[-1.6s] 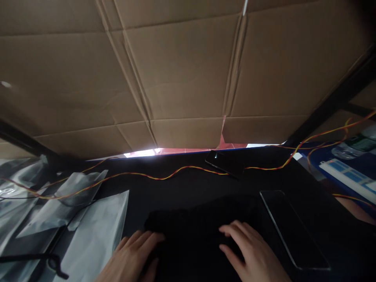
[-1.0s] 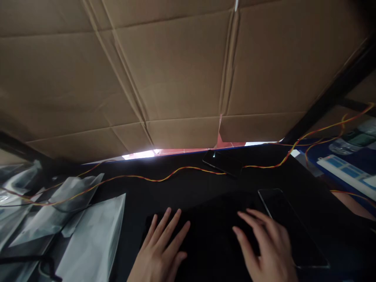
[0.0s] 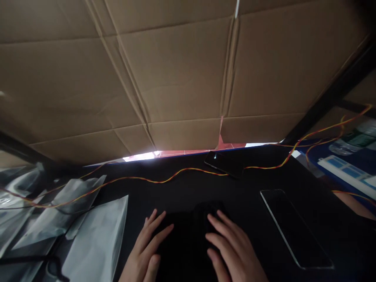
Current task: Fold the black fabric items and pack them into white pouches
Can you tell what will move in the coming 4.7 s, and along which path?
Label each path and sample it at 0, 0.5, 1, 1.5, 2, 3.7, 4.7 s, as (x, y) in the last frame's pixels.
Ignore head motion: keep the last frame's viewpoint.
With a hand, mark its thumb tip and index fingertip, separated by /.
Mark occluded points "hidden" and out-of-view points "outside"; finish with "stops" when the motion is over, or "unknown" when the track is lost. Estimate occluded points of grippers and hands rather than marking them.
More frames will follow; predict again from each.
black fabric garment: (188, 241) (199, 239) (200, 235) (189, 238) (188, 238) (203, 242) hidden
translucent white pouch with logo: (98, 240) (98, 240) (98, 240) (98, 240) (98, 240) (121, 248) (155, 243)
left hand: (158, 251)/(171, 226) (167, 245)/(177, 221) (169, 255)/(173, 218) (175, 251)/(173, 221) (185, 242)/(183, 216) (146, 249)/(148, 237) (164, 254)/(177, 242)
right hand: (212, 244)/(203, 235) (226, 230)/(228, 207) (232, 222)/(233, 215) (212, 233)/(200, 221) (192, 229)/(186, 211) (190, 281)/(190, 229) unknown

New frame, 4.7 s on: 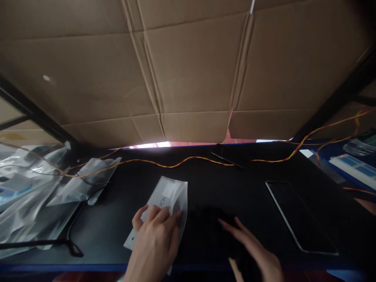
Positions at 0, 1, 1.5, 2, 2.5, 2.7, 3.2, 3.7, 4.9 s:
black fabric garment: hidden (200, 231) (192, 229) (185, 234) (185, 232) (182, 231) hidden hidden hidden
translucent white pouch with logo: (162, 221) (168, 227) (168, 228) (173, 232) (172, 230) (170, 229) (169, 229) (170, 229) (173, 229)
left hand: (172, 224)/(184, 217) (180, 233)/(186, 203) (176, 262)/(184, 210) (177, 279)/(185, 216) (182, 267)/(186, 207) (178, 270)/(184, 209) (177, 269)/(183, 210) (177, 259)/(185, 208) unknown

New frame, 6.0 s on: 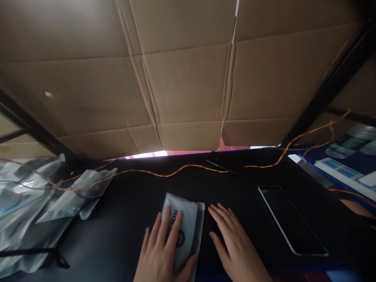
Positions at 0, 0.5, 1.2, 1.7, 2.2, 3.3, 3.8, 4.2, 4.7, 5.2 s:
translucent white pouch with logo: (177, 239) (103, 231) (106, 227) (149, 227) (186, 227) (180, 239) (175, 240) (172, 243) (173, 237) (115, 232)
left hand: (180, 248)/(180, 215) (120, 222)/(119, 200) (181, 228)/(189, 205) unknown
right hand: (214, 231)/(208, 209) (213, 230)/(207, 212) (204, 227)/(202, 202) (204, 227)/(201, 204) (213, 227)/(204, 205) (210, 243)/(205, 235) (196, 255)/(194, 265) unknown

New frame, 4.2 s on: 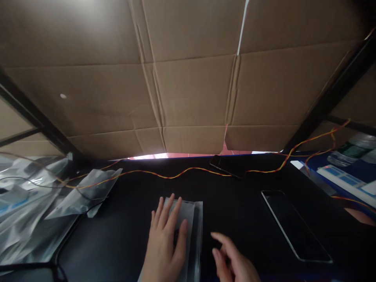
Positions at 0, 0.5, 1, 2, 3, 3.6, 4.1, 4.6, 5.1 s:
black fabric garment: hidden hidden (210, 223) (208, 228) (203, 230) (201, 225) (206, 226) (201, 227) (203, 226)
translucent white pouch with logo: (177, 243) (178, 236) (120, 231) (112, 226) stops
left hand: (181, 219)/(185, 199) (175, 227)/(183, 203) (133, 213)/(134, 200) (180, 237)/(188, 228) (181, 246)/(187, 216) (186, 227)/(186, 197) (194, 219)/(193, 194) (192, 210)/(192, 189) (190, 209)/(186, 187)

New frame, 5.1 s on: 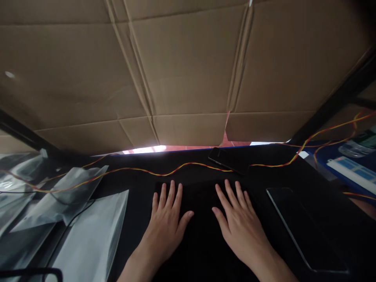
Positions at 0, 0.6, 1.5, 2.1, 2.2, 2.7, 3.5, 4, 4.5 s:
black fabric garment: (201, 231) (201, 233) (199, 248) (204, 243) (203, 241) (213, 237) (189, 244) (190, 241) (195, 242)
left hand: (187, 211)/(182, 187) (155, 193)/(163, 190) (151, 244)/(167, 229) (192, 226)/(196, 202) (188, 225)/(193, 201) (171, 234)/(179, 216) (162, 231)/(172, 219) (170, 236)/(178, 221) (161, 237)/(172, 219)
right hand: (213, 210)/(214, 187) (250, 189)/(241, 186) (226, 236)/(220, 227) (210, 229)/(200, 208) (208, 226)/(201, 206) (272, 230)/(272, 216) (209, 241)/(195, 238) (210, 227)/(203, 206) (226, 217)/(232, 218)

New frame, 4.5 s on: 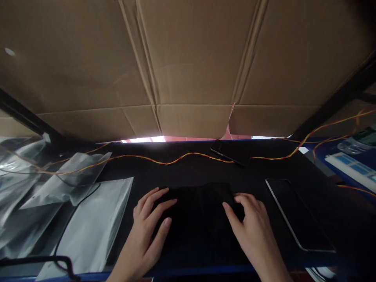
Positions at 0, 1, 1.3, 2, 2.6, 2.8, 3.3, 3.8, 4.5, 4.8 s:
black fabric garment: (199, 221) (198, 212) (205, 209) (207, 213) (207, 213) (207, 213) (207, 213) (207, 213) (205, 224) (204, 229)
translucent white pouch with logo: (93, 225) (93, 225) (93, 225) (93, 225) (149, 209) (152, 210) (160, 225) (161, 218) (159, 221) (167, 225)
left hand: (165, 217)/(175, 202) (201, 209)/(201, 184) (200, 215)/(203, 188) (124, 212)/(113, 198) (150, 219)/(149, 218) (149, 215)/(149, 213) (161, 233)/(171, 213) (159, 214)/(169, 211) (170, 212)/(179, 209) (176, 210)/(183, 207)
right hand: (227, 202)/(232, 203) (200, 214)/(199, 189) (214, 212)/(213, 186) (209, 220)/(206, 191) (174, 232)/(172, 234) (176, 246)/(170, 230) (180, 222)/(172, 224) (193, 239)/(181, 216) unknown

